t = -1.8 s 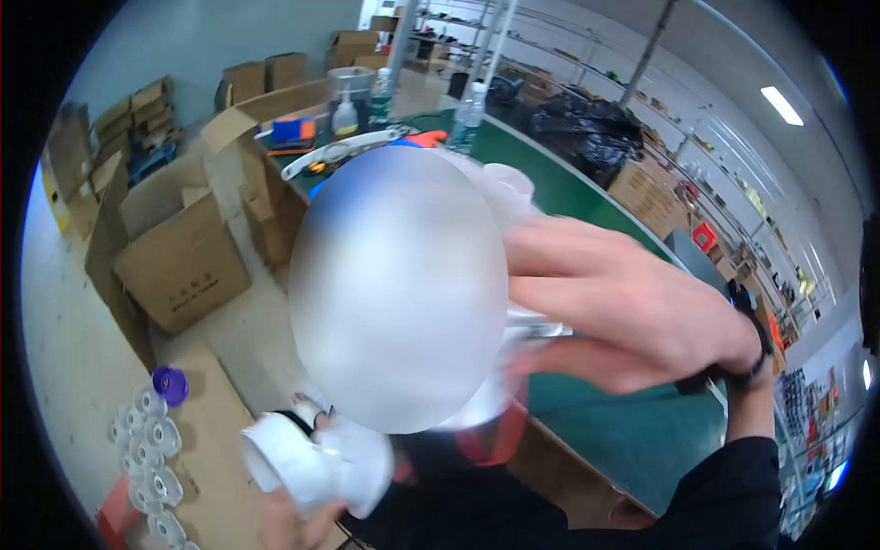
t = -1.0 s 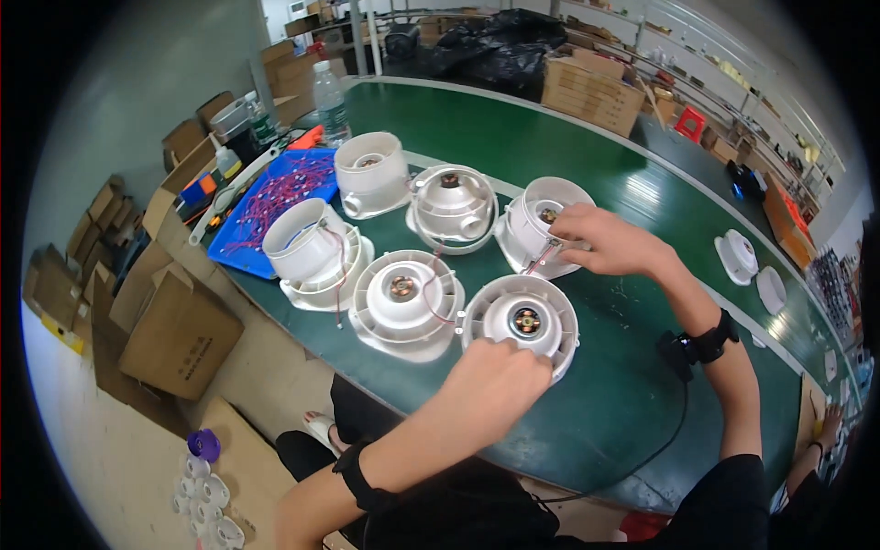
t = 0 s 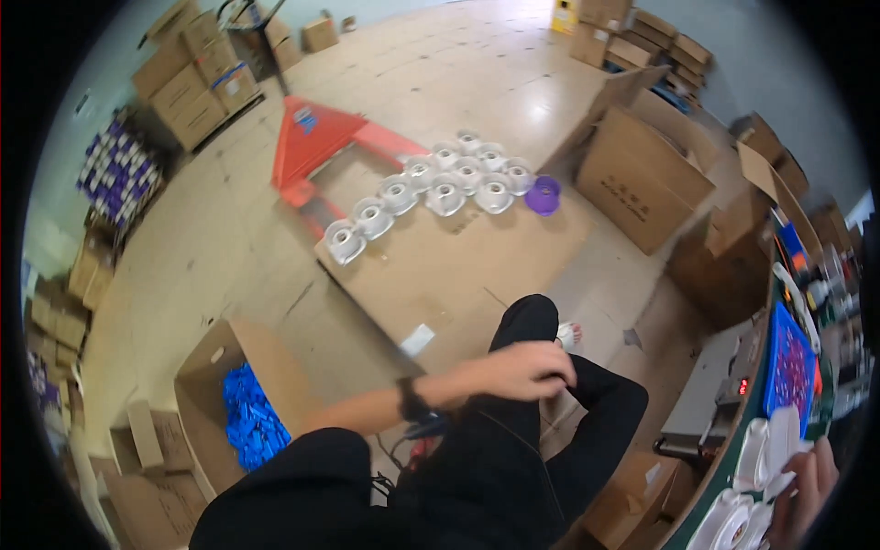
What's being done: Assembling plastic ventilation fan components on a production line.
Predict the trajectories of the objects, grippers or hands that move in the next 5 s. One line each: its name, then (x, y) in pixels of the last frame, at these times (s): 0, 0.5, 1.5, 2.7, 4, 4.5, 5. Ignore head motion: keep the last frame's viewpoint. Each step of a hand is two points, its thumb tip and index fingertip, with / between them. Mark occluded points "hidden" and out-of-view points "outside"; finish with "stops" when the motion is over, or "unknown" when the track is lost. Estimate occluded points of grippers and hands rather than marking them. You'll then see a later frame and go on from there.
white fan motor housing: (371, 217) (371, 217) (425, 238) (467, 239) (487, 249) (651, 167) hidden
white fan motor housing: (344, 241) (344, 241) (344, 241) (345, 244) (372, 272) (502, 239) outside
left hand: (559, 389)/(567, 384) (385, 293)/(384, 289) (432, 261)/(426, 240) (348, 257)/(340, 246) (383, 290)/(368, 291) (495, 253)/(490, 231) (595, 542)/(613, 549)
right hand: (792, 467)/(783, 448) (581, 258)/(574, 254) (545, 303)/(542, 303) (461, 270)/(459, 264) (485, 278)/(482, 270) (637, 203)/(643, 199) unknown

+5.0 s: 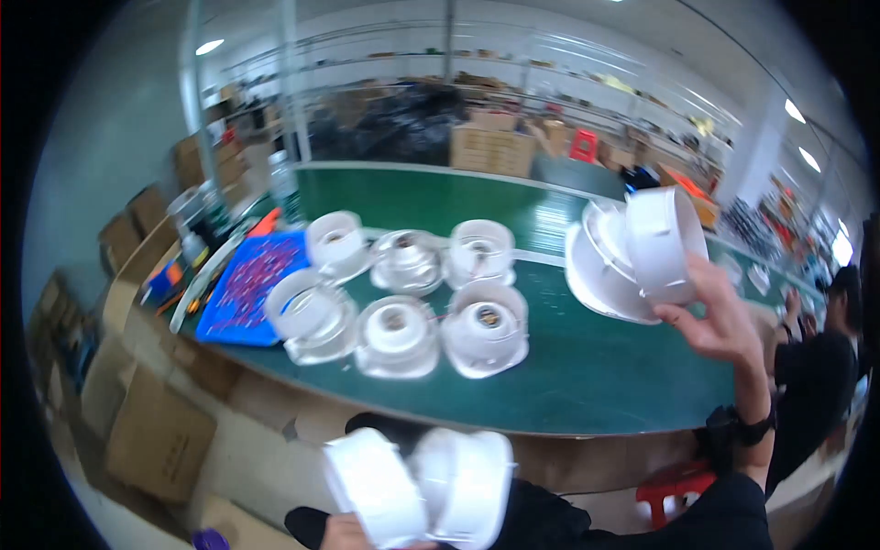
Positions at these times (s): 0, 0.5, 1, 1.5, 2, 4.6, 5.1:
white fan motor housing: (635, 256) (704, 318) (700, 307) (691, 307) (698, 297) hidden hidden
white fan motor housing: (419, 488) (657, 351) (689, 343) (675, 349) (721, 259) stops
left hand: (424, 549)/(424, 531) (615, 392)/(611, 388) (635, 386)/(651, 364) (633, 388)/(652, 329) (650, 387)/(659, 335) outside outside
right hand: (662, 310)/(654, 283) (692, 341)/(697, 335) (681, 308)/(682, 301) (669, 315)/(684, 287) (708, 293)/(714, 275) (262, 522)/(259, 522) outside

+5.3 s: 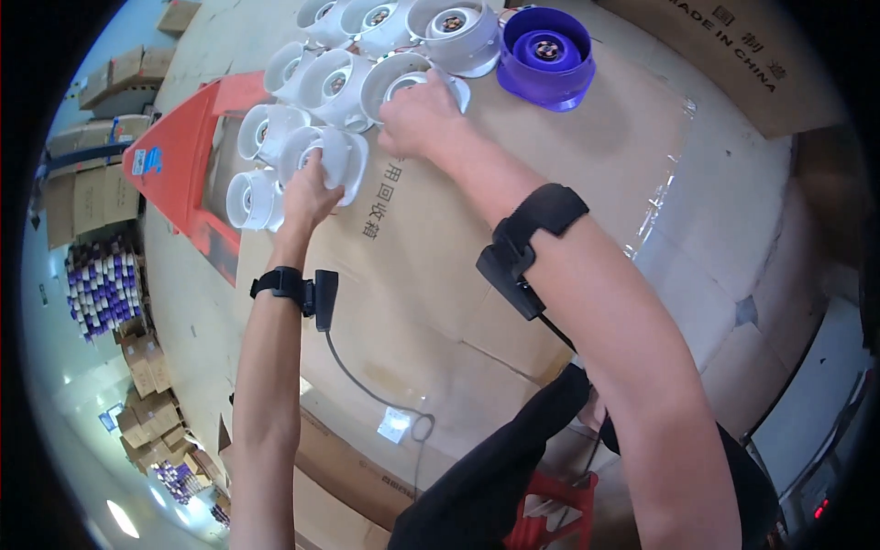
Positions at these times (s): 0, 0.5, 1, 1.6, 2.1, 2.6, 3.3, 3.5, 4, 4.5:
white fan motor housing: (323, 162) (403, 286) (364, 381) outside hidden hidden hidden hidden hidden hidden
white fan motor housing: (411, 91) (470, 178) (572, 292) hidden hidden hidden outside hidden outside outside
left hand: (348, 191)/(329, 153) (431, 319)/(420, 318) (415, 372)/(401, 354) outside/(423, 549) unknown
right hand: (405, 131)/(406, 126) (467, 232)/(465, 233) (550, 293)/(550, 287) outside unknown

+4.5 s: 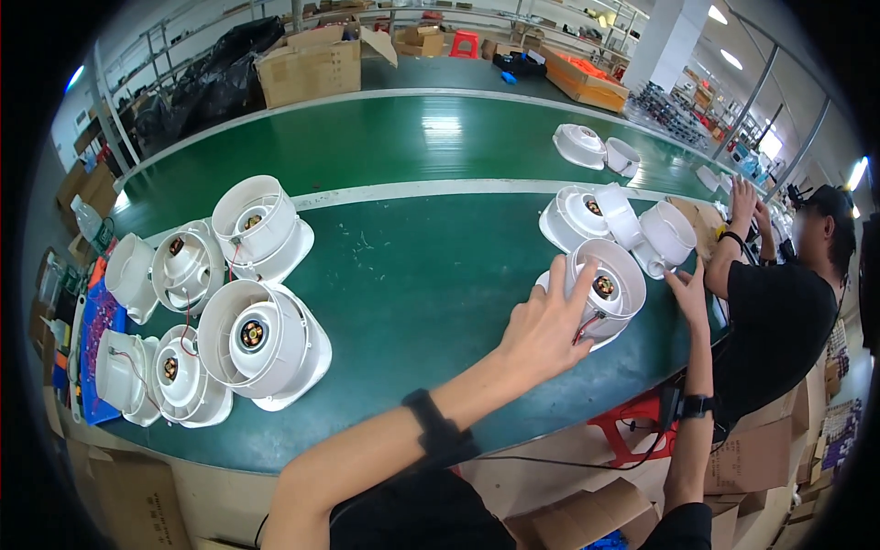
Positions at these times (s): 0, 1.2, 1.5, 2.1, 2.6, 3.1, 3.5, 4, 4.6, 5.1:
white fan motor housing: (598, 289) hidden hidden hidden hidden hidden hidden (658, 297) stops
white fan motor housing: outside outside outside outside outside outside outside outside (563, 307) (587, 295)
left hand: (582, 341)/(589, 261) outside outside outside outside outside outside outside/(363, 546) (551, 353)/(547, 348) (576, 341)/(589, 327)
right hand: (667, 273)/(698, 255) (370, 380)/(363, 374) (341, 420)/(335, 414) (367, 448)/(363, 443) (384, 462)/(381, 457) (397, 484)/(393, 481) (361, 462)/(356, 457) (503, 465)/(501, 459) (601, 373)/(604, 357) (611, 348)/(629, 326)

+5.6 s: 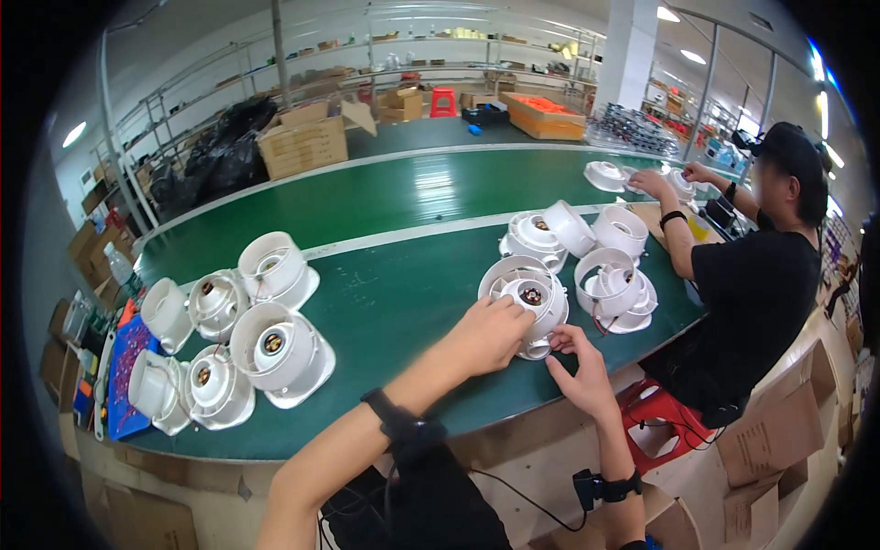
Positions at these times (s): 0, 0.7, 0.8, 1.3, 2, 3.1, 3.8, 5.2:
white plastic fan ring with wire: (272, 344) (272, 344) (272, 344) (272, 344) (272, 344) (338, 216) (346, 181) (308, 161)
white fan motor housing: (524, 302) (391, 215) (388, 196) (397, 191) (415, 183) stops
left hand: (517, 344)/(523, 323) (397, 225)/(397, 217) (392, 210)/(394, 205) (395, 194)/(397, 175) (258, 406)/(259, 386) (289, 160)/(309, 199) (357, 191)/(363, 156) (284, 141)/(340, 141)
right hand: (551, 358)/(557, 327) (520, 365)/(513, 348) (525, 367)/(517, 351) (531, 356)/(523, 351) (349, 382)/(322, 355) (403, 194)/(381, 175) (364, 181)/(353, 189) (349, 285)/(371, 250)

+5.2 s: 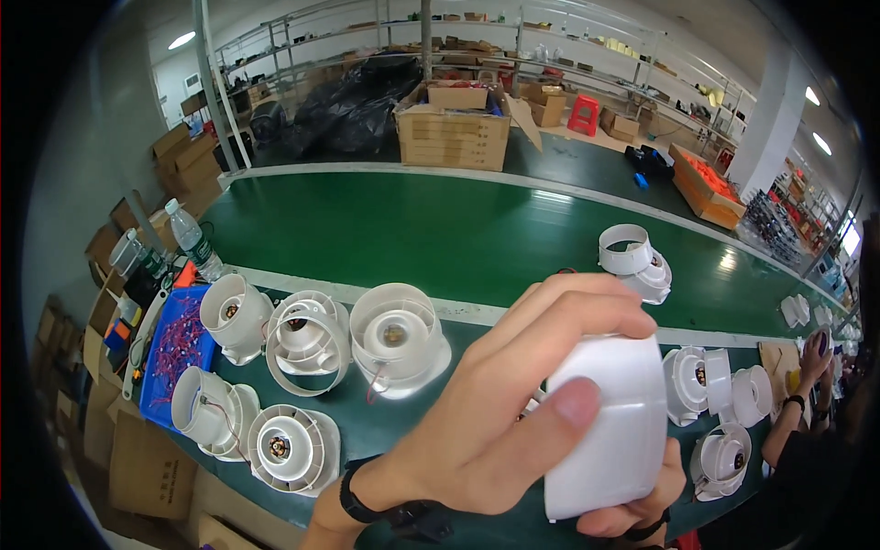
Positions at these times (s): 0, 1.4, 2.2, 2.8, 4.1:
white plastic fan ring with wire: (608, 423) (627, 370) (635, 365) (613, 330) (642, 299)
left hand: (603, 409)/(629, 322) (550, 422)/(576, 302) (566, 407)/(574, 299) (582, 360)/(572, 296) (508, 476)/(519, 391)
right hand: outside/(582, 463) (552, 461)/(586, 409) (562, 450)/(596, 398) (587, 398)/(600, 361) (641, 332)/(642, 310)

